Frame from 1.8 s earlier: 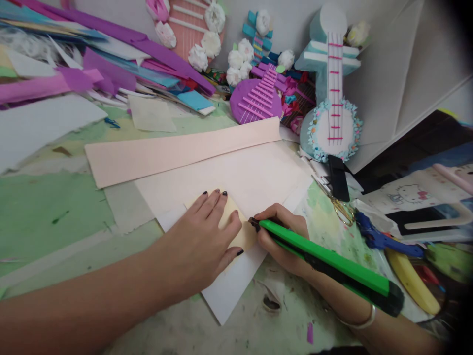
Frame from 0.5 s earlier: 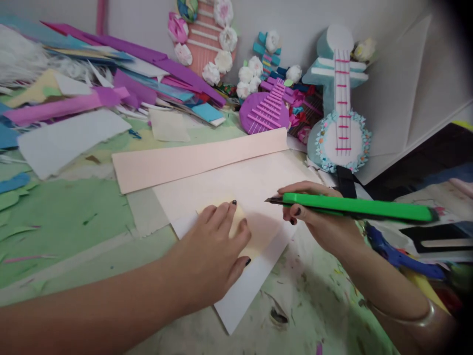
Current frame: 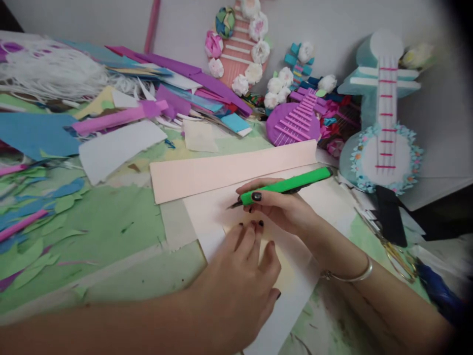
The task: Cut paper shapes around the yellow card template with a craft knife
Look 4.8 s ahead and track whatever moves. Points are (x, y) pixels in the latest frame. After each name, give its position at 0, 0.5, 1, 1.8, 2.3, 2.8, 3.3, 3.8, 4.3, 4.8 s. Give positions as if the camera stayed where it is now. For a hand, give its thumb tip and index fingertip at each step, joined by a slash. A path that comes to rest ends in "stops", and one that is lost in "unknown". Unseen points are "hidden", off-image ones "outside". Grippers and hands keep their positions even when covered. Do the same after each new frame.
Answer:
green craft knife: (285, 186) (273, 190) (272, 192) (272, 189) (277, 183) (280, 184) (279, 183) (284, 186) (281, 194) (280, 196)
left hand: (280, 287)/(273, 246) (280, 285)/(272, 245) (280, 284)/(273, 247) (281, 286)/(274, 247) (273, 276)/(269, 245) (272, 278)/(271, 246) (276, 279)/(274, 249) (278, 284)/(275, 250) stops
right hand: (254, 197)/(247, 191) (247, 207)/(251, 202) (244, 210)/(250, 205) (245, 203)/(253, 202) (261, 181)/(261, 184) (265, 178)/(260, 182) (261, 178)/(259, 181) (263, 183)/(262, 187) (252, 197)/(256, 206) (249, 200)/(254, 209)

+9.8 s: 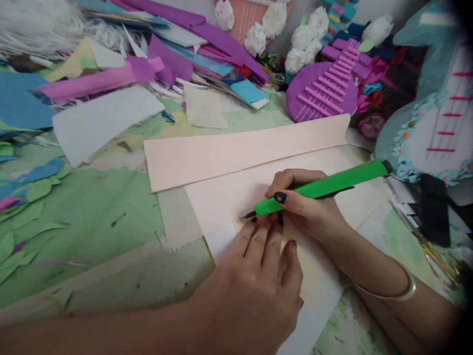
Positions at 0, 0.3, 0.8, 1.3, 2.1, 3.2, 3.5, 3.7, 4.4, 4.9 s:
green craft knife: (320, 188) (321, 185) (322, 185) (321, 185) (326, 180) (332, 178) stops
right hand: (274, 192)/(276, 201) (275, 190)/(278, 199) (275, 190)/(280, 199) (276, 189)/(283, 198) (282, 185)/(290, 198) (290, 180)/(300, 195) (291, 181)/(301, 195) (292, 179)/(303, 192) (290, 183)/(296, 195) (291, 181)/(300, 194)

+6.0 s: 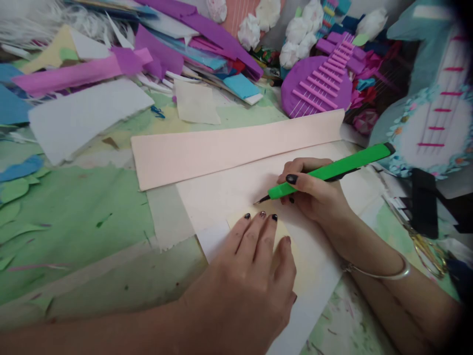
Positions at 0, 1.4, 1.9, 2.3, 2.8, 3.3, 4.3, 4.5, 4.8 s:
green craft knife: (327, 173) (333, 168) (334, 167) (335, 166) (335, 166) (336, 164) (336, 159) stops
yellow card template: (276, 256) (276, 256) (276, 256) (276, 256) (276, 256) (276, 256) (228, 298) outside outside
left hand: (295, 283)/(288, 241) (294, 284)/(288, 240) (294, 285)/(288, 241) (295, 286)/(289, 242) (294, 286)/(287, 242) (294, 287)/(288, 243) (318, 341)/(269, 303) (307, 320)/(267, 314) (289, 306)/(277, 285)
right hand: (286, 175)/(296, 189) (296, 171)/(303, 183) (296, 169)/(305, 182) (296, 169)/(306, 181) (296, 169)/(309, 181) (297, 169)/(309, 181) (315, 151)/(317, 160) (319, 148)/(318, 157) (322, 143)/(320, 154)

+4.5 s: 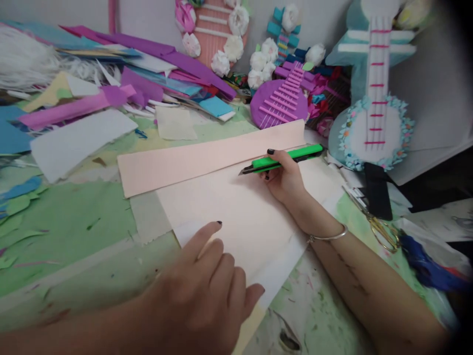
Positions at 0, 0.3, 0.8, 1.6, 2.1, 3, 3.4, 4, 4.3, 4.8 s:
green craft knife: (285, 159) (283, 158) (286, 157) (287, 158) (288, 159) (379, 210) (330, 241) (339, 231) (342, 279) (287, 270)
yellow card template: (240, 330) (184, 354) stops
large peach paper sheet with folded edge: (233, 186) (233, 186) (233, 186) (234, 186) (234, 185) (235, 184) (240, 177) (241, 185) (244, 189) (244, 181)
left hand: (257, 282)/(229, 284) (252, 280)/(242, 264) (257, 284)/(240, 276) (260, 255)/(245, 269) (251, 245)/(244, 262) (263, 275)/(255, 277) (269, 260)/(255, 265) (243, 195)/(229, 181) (209, 195)/(187, 179) (206, 180)/(193, 150)
right hand: (270, 153)/(272, 160) (272, 148)/(274, 157) (275, 144)/(277, 153) (279, 143)/(280, 152) (278, 145)/(278, 154) (329, 184)/(310, 163) (293, 237)/(297, 214) (322, 203)/(310, 205) (319, 245)/(314, 243) (279, 247)/(269, 246)

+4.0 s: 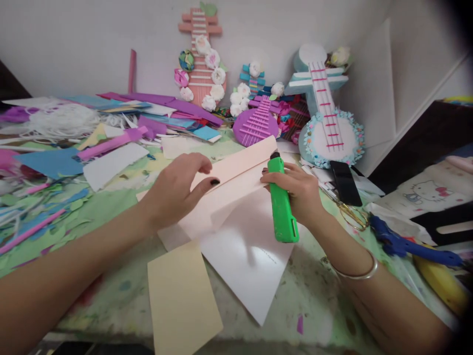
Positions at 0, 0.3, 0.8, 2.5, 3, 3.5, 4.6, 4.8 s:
green craft knife: (282, 199) (288, 231) (256, 237) (262, 237) (266, 234) (264, 244) (272, 240) (272, 239)
large peach paper sheet with folded edge: (229, 189) (233, 194) (234, 188) (239, 183) (241, 182) (237, 192) (234, 192) (233, 191)
left hand: (214, 179)/(207, 175) (200, 194)/(184, 185) (199, 185)/(188, 165) unknown
right hand: (270, 183)/(261, 185) (275, 214)/(266, 209) (252, 224)/(241, 219) (249, 223)/(240, 218) (250, 220)/(243, 216) (245, 237)/(245, 225) (259, 227)/(258, 236) (259, 227)/(256, 235)

